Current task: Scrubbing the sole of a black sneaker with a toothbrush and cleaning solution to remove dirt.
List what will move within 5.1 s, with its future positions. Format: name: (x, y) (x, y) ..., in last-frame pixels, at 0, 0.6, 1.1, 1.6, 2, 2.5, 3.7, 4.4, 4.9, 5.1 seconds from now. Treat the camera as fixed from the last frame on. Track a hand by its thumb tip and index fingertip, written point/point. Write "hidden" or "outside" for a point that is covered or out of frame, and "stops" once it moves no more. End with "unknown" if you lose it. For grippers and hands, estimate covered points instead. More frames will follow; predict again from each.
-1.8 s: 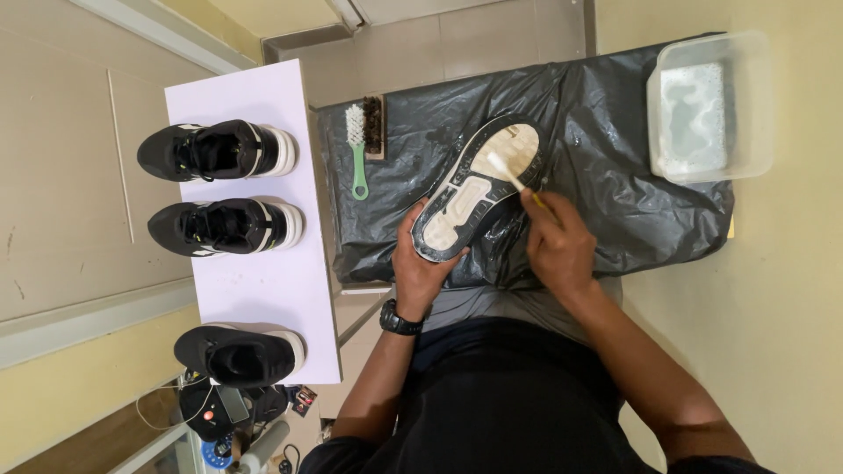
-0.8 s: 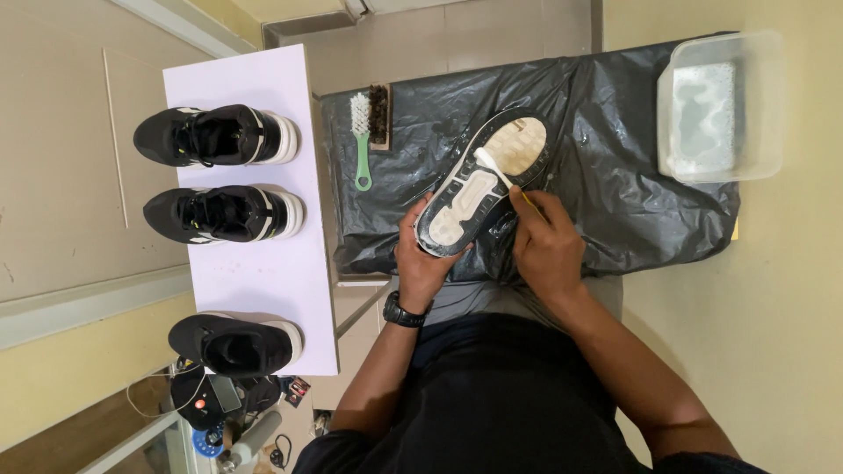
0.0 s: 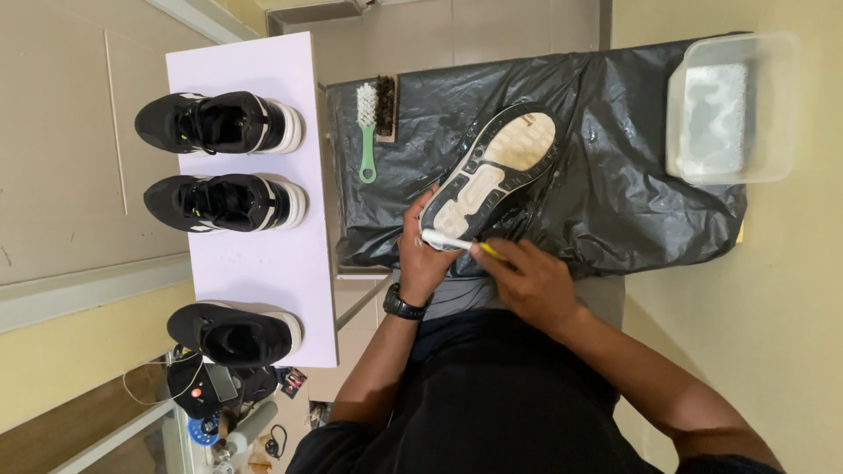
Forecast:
black sneaker with cream and black sole: (490, 174) (488, 174) (489, 175) (491, 175) (494, 175) (497, 176) (466, 208) stops
white and yellow toothbrush: (473, 246) (481, 229) (489, 261) (561, 173) (524, 216) (542, 201) (720, 115) (543, 196) (481, 229) (512, 205)
left hand: (475, 240)/(427, 191) (477, 240)/(425, 189) (477, 240)/(427, 188) (477, 241)/(429, 188) (482, 245)/(437, 184) (488, 231)/(453, 157) (457, 253)/(440, 187) (462, 256)/(436, 194) stops
right hand: (497, 265)/(479, 256) (501, 249)/(483, 238) (509, 271)/(488, 264) (580, 202)/(564, 184) (542, 242)/(527, 226) (561, 228)/(546, 213) (731, 159)/(720, 120) (554, 228)/(547, 204) (501, 252)/(485, 235) (523, 235)/(510, 212)

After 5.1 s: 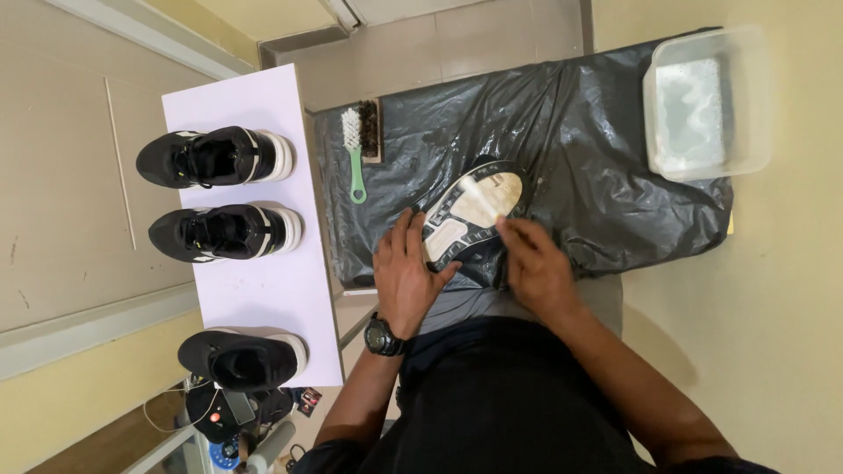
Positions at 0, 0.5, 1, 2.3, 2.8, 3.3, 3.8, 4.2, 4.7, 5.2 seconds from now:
white and yellow toothbrush: (498, 216) (517, 188) (464, 226) (466, 232) (511, 192) (537, 207) (472, 238) (534, 200) (534, 227) (488, 253)
right hand: (512, 244)/(496, 223) (521, 222)/(519, 197) (480, 248)/(468, 236) (489, 251)/(473, 241) (521, 217)/(516, 201) (540, 233)/(539, 218) (490, 257)/(475, 248) (538, 225)/(534, 211) (539, 256)/(537, 240) (500, 276)/(491, 263)

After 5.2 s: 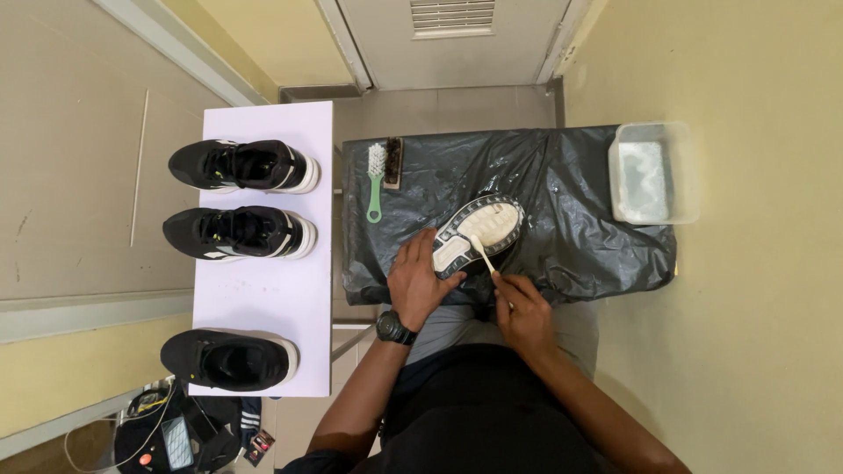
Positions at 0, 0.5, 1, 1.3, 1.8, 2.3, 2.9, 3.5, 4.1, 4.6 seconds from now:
white and yellow toothbrush: (490, 267) (485, 260) (524, 257) (539, 232) (537, 245) (483, 273) (526, 247) (516, 215) (506, 228) (637, 221)
right hand: (498, 288)/(492, 276) (498, 282)/(487, 273) (536, 281)/(527, 268) (547, 254)/(541, 243) (543, 268)/(537, 259) (499, 297)/(487, 282) (539, 272)/(528, 258) (522, 237)/(516, 224) (516, 257)/(506, 236) (638, 252)/(639, 228)

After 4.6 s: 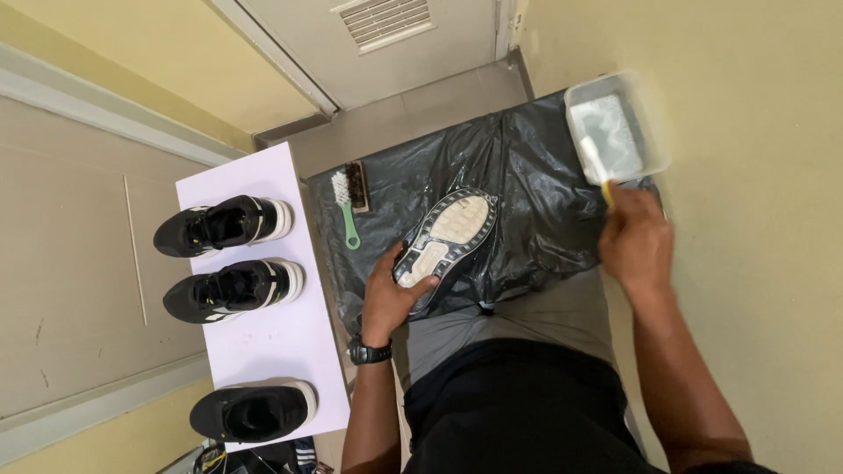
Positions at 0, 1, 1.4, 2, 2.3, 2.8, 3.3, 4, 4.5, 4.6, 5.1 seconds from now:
white and yellow toothbrush: (605, 182) (613, 138) (512, 211) (454, 248) (462, 241) (497, 213) (450, 249) (489, 210) (479, 217) (468, 226) (460, 238)
left hand: (439, 281)/(399, 245) (446, 289)/(407, 248) (452, 282)/(413, 242) (455, 288)/(418, 254) (450, 284)/(418, 255) (445, 275)/(418, 259) (443, 275)/(416, 258) (444, 276)/(420, 260) (437, 266)/(421, 261) (438, 267)/(421, 261) (452, 283)/(422, 261)
right hand: (614, 213)/(609, 188) (634, 163)/(619, 143) (533, 237)/(519, 217) (476, 269)/(456, 256) (482, 262)/(463, 249) (513, 234)/(502, 216) (474, 265)/(453, 256) (506, 233)/(494, 220) (495, 240)/(481, 225) (485, 247)/(471, 234) (479, 258)/(466, 247)

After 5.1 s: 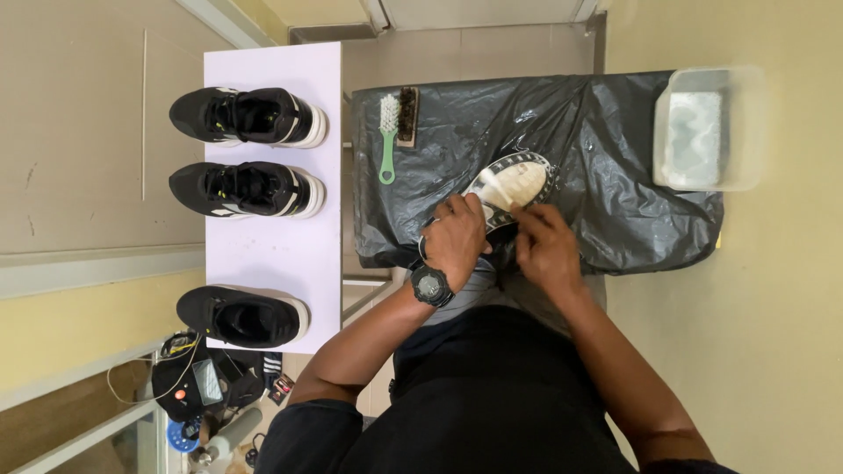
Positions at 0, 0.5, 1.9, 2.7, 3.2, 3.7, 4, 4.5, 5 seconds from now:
white and yellow toothbrush: (510, 201) (554, 186) (560, 196) (501, 218) (555, 193) (539, 184) (497, 211) (530, 192) (556, 188)
left hand: (482, 245)/(464, 215) (480, 237)/(464, 215) (478, 225)/(463, 215) (484, 243)/(461, 215) (486, 247)/(462, 215) (486, 244)/(461, 215) (484, 240)/(462, 216) (486, 248)/(461, 217) (486, 248)/(462, 217)
right hand: (523, 228)/(513, 213) (561, 217)/(558, 195) (565, 224)/(562, 203) (526, 243)/(508, 229) (563, 221)/(557, 202) (548, 210)/(540, 195) (519, 238)/(503, 222) (544, 219)/(530, 200) (561, 216)/(557, 197)

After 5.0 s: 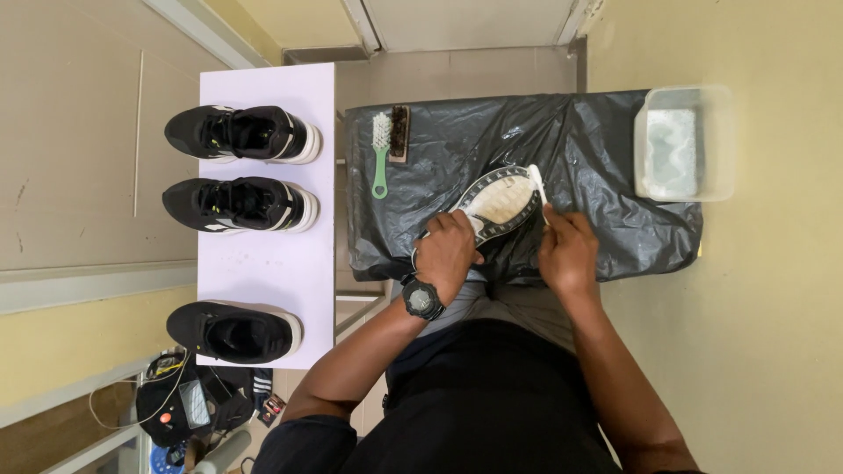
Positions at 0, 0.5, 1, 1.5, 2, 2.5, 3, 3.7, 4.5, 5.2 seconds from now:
white and yellow toothbrush: (544, 200) (489, 229) (532, 197) (540, 200) (485, 233) (534, 201) (528, 196) (515, 202) (498, 209) (529, 196)
right hand: (550, 227)/(545, 209) (511, 252)/(496, 236) (540, 225)/(533, 209) (547, 228)/(540, 211) (507, 256)/(491, 242) (544, 226)/(538, 210) (537, 222)/(531, 205) (526, 227)/(518, 214) (512, 229)/(505, 224) (540, 222)/(531, 208)

